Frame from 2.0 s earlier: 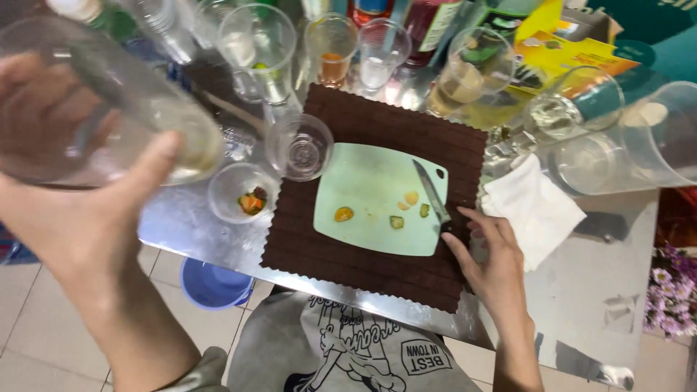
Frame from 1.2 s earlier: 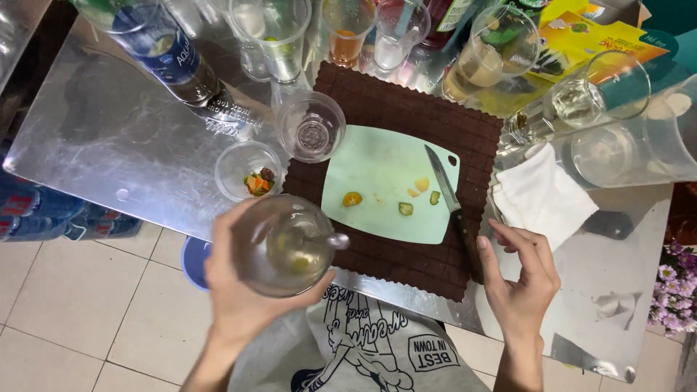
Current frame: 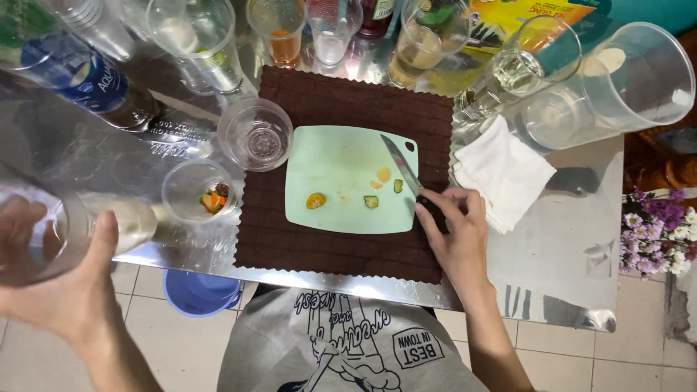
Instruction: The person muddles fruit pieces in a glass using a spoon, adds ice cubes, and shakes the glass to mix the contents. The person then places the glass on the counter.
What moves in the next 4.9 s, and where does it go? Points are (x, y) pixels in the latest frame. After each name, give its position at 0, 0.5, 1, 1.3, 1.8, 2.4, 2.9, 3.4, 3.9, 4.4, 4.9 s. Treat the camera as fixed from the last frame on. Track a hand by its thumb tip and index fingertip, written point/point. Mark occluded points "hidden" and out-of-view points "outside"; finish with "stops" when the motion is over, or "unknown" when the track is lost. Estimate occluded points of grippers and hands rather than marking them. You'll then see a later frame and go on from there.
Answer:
clear plastic shaker cup: (65, 226) (103, 177) (120, 177) stops
knife with wooden handle: (412, 181) (412, 181) (412, 181) (411, 162) (450, 175) (429, 227) (429, 231) (425, 233) (432, 243) (442, 221) (453, 222)
small orange fruit slice: (376, 184) (381, 186) (384, 203) (386, 213) (386, 213) (384, 216) (385, 215) (385, 213) (385, 213) (389, 211) hidden
left hand: (104, 205)/(25, 206) (143, 173)/(49, 165) (108, 323)/(71, 309) (378, 237)/(370, 226) (384, 217)/(374, 199) (389, 239)/(384, 212) (393, 243)/(386, 211) (396, 246)/(384, 215) (390, 245)/(385, 214) (378, 225)/(381, 214) (358, 207)/(382, 210)
right hand: (417, 209)/(422, 187) (386, 190)/(385, 182) (397, 208)/(400, 202) (423, 213)/(420, 200) (457, 223)/(453, 214) (442, 279)/(435, 251) (450, 286)/(434, 254) (434, 284)/(428, 246) (464, 292)/(439, 254) (457, 268)/(453, 236) (467, 265)/(467, 235)

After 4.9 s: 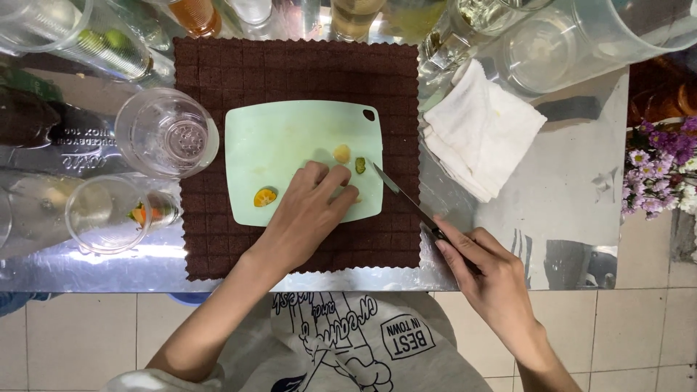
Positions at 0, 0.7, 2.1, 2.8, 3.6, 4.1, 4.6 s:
clear plastic shaker cup: (33, 212) (33, 212) (33, 212) (33, 212) (22, 278) (303, 251) (331, 231)
knife with wooden handle: (418, 209) (404, 157) (386, 187) stops
long metal spoon: hidden hidden hidden outside outside (247, 362) (310, 303)
left hand: (319, 196)/(344, 197) (338, 198)/(337, 201) (204, 280)/(187, 271) outside (23, 333)/outside (323, 312)/(243, 227) (355, 275)/(310, 197)
right hand: (444, 249)/(441, 216) (430, 189)/(414, 167) (258, 242)/(251, 223) (139, 207)/(118, 169) outside (303, 384)/(298, 342) (331, 298)/(329, 286)

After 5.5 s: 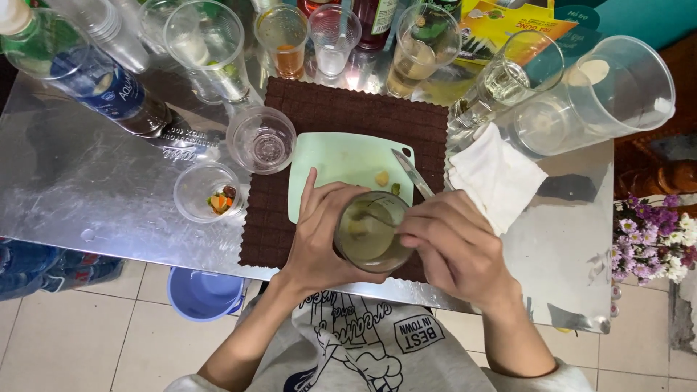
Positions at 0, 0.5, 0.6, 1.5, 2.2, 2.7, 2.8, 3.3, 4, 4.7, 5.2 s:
clear plastic shaker cup: (374, 231) (373, 229) (374, 236) (303, 282) (330, 225) (285, 199) (224, 196) outside outside hidden hidden
long metal spoon: (383, 222) (468, 221) (483, 256) (408, 185) (379, 197) (379, 197) (379, 197) (379, 197) (379, 197) (379, 197) hidden
left hand: (395, 260)/(369, 192) (394, 264)/(361, 196) (395, 271)/(362, 201) (335, 306)/(284, 253) (358, 276)/(318, 178) (297, 250)/(298, 135) (201, 239)/(272, 158) outside outside unknown
right hand: (401, 234)/(396, 240) (539, 241)/(516, 235) (517, 280)/(497, 277) (480, 211)/(464, 204) (401, 235)/(409, 214) (411, 263)/(414, 241) (404, 278)/(409, 258) outside outside outside outside

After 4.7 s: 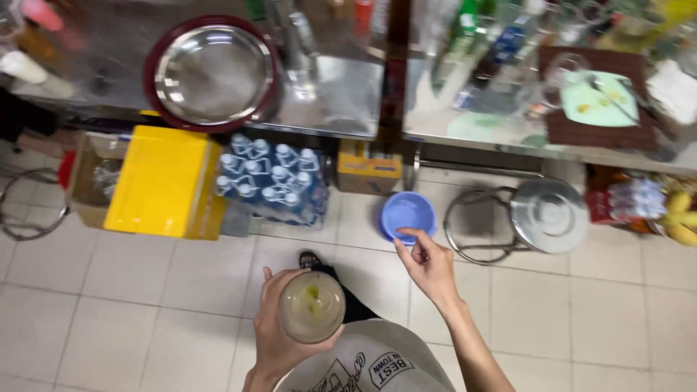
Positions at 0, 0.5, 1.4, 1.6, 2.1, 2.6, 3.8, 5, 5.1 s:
clear plastic shaker cup: (311, 307) (145, 254) (18, 192) (12, 194) (12, 194) (33, 197) (46, 210) (110, 190) (117, 188)
yellow ice box lid: (158, 181) (158, 181) (158, 177) (198, 182) (251, 163) stops
translucent plastic scoop cup: hidden hidden hidden hidden (196, 206) (196, 206) (191, 200) (141, 157) (143, 162)
left hand: (343, 324)/(303, 275) (183, 270)/(131, 226) (38, 213)/(26, 172) (36, 214)/(21, 171) (38, 202)/(26, 176) (44, 201)/(45, 185) (59, 221)/(54, 192) (115, 206)/(106, 174) (121, 203)/(114, 171)
right hand: (398, 243)/(399, 236) (245, 214)/(243, 210) (185, 211)/(195, 209) (210, 219)/(224, 220) (251, 204)/(255, 207) (192, 202)/(200, 194) (171, 214)/(180, 195) (133, 186)/(135, 164) (134, 192)/(126, 174)

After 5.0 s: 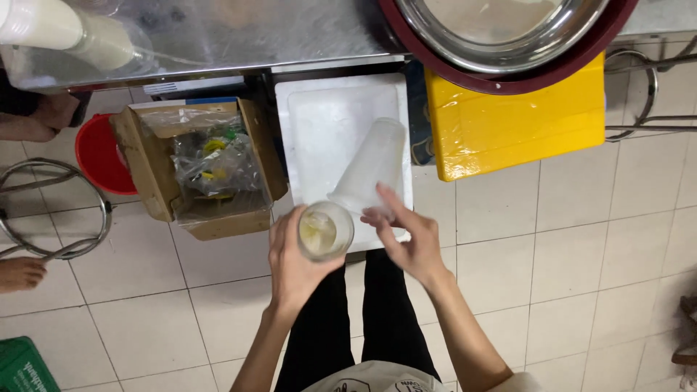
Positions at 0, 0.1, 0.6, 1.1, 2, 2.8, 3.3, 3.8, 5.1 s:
clear plastic shaker cup: (325, 231) (331, 223) (342, 223) (336, 279) (432, 375) outside outside outside outside
yellow ice box lid: (516, 120) (516, 120) (516, 120) (523, 116) (360, 184) outside stops
translucent plastic scoop cup: (370, 166) (375, 174) (412, 151) hidden hidden hidden hidden hidden hidden
left hand: (343, 252)/(305, 208) (348, 243)/(314, 197) (358, 247)/(326, 197) (358, 300)/(321, 248) (451, 390)/(431, 331) outside outside outside outside
right hand: (379, 219)/(377, 185) (380, 227)/(369, 207) (392, 202)/(418, 166) (463, 170)/(457, 179) (407, 236)/(410, 233) (669, 272)/(660, 265) outside outside outside

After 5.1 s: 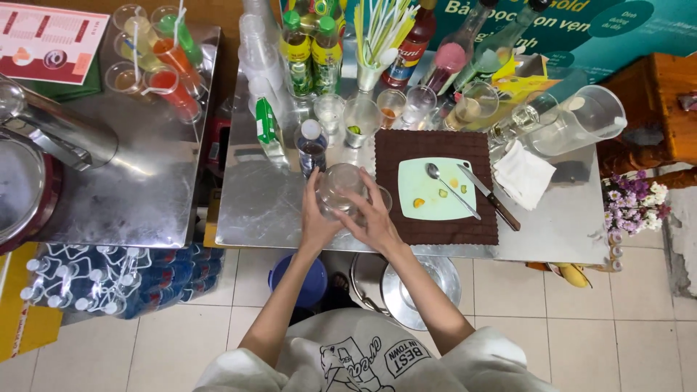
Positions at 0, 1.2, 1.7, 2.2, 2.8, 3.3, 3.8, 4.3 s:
clear plastic shaker cup: (338, 196) (341, 190) (341, 192) (343, 189) (343, 188) (334, 201) (325, 253) (365, 317)
clear domed shaker lid: (344, 185) (342, 184) (343, 186) (344, 184) (345, 182) (338, 191) (330, 254) (371, 314)
small clear shaker cap: (344, 181) (374, 164) (398, 164) (382, 166) (345, 179) (339, 187) (332, 267) (379, 334)
left hand: (359, 217)/(317, 166) (363, 202)/(335, 169) (366, 204)/(322, 158) (365, 193)/(332, 156) (365, 196)/(331, 162) (307, 197)/(311, 207) (320, 224)/(334, 227) (355, 281)/(365, 291)
right hand: (335, 212)/(339, 188) (361, 169)/(377, 149) (389, 165)/(403, 149) (371, 169)/(386, 151) (331, 190)/(346, 163) (338, 178)/(344, 160) (325, 285)/(342, 246) (381, 353)/(391, 317)

